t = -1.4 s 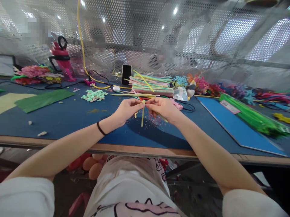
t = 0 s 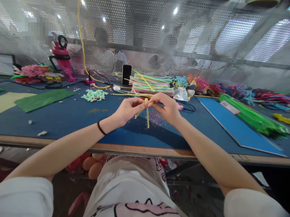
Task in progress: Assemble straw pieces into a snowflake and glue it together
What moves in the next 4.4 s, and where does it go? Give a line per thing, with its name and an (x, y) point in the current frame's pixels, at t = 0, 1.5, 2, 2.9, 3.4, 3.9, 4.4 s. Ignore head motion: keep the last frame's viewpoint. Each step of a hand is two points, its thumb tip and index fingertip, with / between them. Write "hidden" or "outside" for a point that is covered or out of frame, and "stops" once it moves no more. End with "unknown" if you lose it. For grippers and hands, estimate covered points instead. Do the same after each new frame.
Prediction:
yellow pipe cleaner straw piece: (147, 109) (142, 107) (145, 110) (142, 119) (144, 109) (150, 106) (147, 102)
left hand: (150, 105)/(147, 107) (145, 102)/(143, 104) (150, 104)/(146, 107) (144, 115)/(143, 116) (148, 102)/(145, 105) (147, 101)/(145, 100) (142, 106)/(146, 104)
right hand: (149, 105)/(149, 105) (150, 102)/(147, 100) (148, 104)/(152, 109) (143, 110)/(152, 113) (141, 111)/(146, 115) (145, 102)/(146, 105) (147, 105)/(148, 108)

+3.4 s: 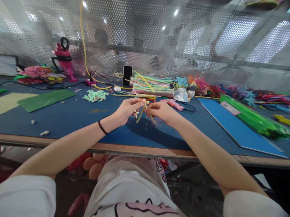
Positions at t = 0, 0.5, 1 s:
yellow pipe cleaner straw piece: (145, 110) (150, 106) (148, 103)
left hand: (148, 103)/(146, 105) (147, 102)/(146, 101) (142, 106)/(147, 104)
right hand: (142, 112)/(146, 116) (146, 103)/(146, 106) (148, 106)/(149, 109)

